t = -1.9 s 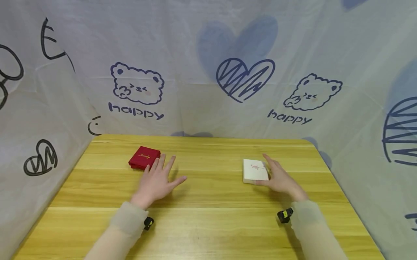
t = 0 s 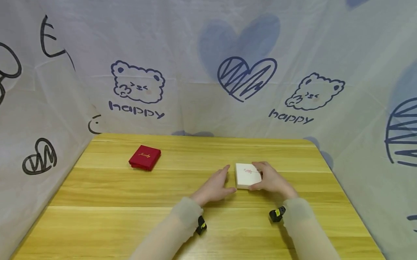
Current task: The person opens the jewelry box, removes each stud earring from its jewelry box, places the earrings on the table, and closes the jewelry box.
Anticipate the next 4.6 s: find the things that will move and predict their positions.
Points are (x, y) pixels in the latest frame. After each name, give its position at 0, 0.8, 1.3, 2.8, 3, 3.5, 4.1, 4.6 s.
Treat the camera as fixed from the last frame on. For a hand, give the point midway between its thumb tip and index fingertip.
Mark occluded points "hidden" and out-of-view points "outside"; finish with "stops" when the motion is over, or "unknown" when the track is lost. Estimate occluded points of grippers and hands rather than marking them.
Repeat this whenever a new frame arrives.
white jewelry box lid: (248, 175) (235, 177) (222, 184) (206, 194) stops
white jewelry box base with black insert: hidden (232, 192) (218, 199) (204, 209) stops
left hand: (230, 174) (224, 174) (211, 180) (196, 189) stops
right hand: (247, 172) (234, 176) (222, 182) (206, 191) stops

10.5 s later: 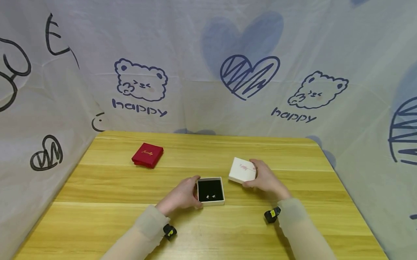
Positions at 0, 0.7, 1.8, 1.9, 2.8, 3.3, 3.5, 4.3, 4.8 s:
white jewelry box lid: (242, 170) (248, 162) stops
right hand: (243, 169) (248, 163) (248, 162) (248, 162) (235, 168) (215, 187) (214, 190) (212, 193) (213, 194)

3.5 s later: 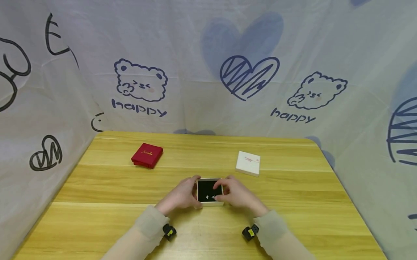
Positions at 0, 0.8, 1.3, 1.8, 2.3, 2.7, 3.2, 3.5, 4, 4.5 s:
small silver stud earring: (213, 197) (213, 197) (213, 197) (213, 197) (214, 198) (215, 198) (215, 198) (216, 197) (227, 191) (249, 189)
right hand: (213, 190) (212, 193) (212, 194) (212, 194) (213, 194) (213, 194) (214, 194) (214, 193) (225, 186) (246, 183)

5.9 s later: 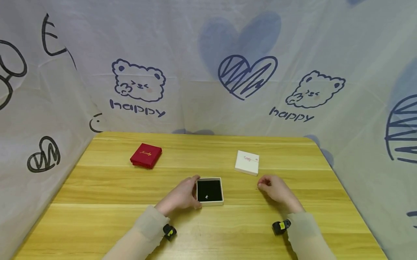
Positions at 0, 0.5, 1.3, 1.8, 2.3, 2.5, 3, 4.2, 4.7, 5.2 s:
right hand: (254, 182) (240, 180) (211, 190) (208, 191) stops

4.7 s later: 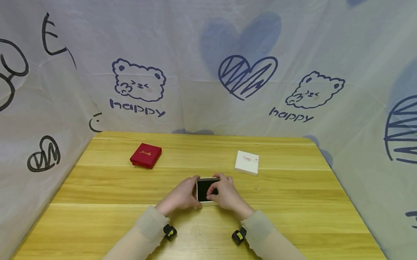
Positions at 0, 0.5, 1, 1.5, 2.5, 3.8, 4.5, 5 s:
small silver stud earring: (207, 197) (208, 197) (210, 194) (225, 186) (263, 188) stops
right hand: (207, 194) (207, 194) (210, 189) (223, 182) (259, 183) (260, 186) (257, 168) (251, 162)

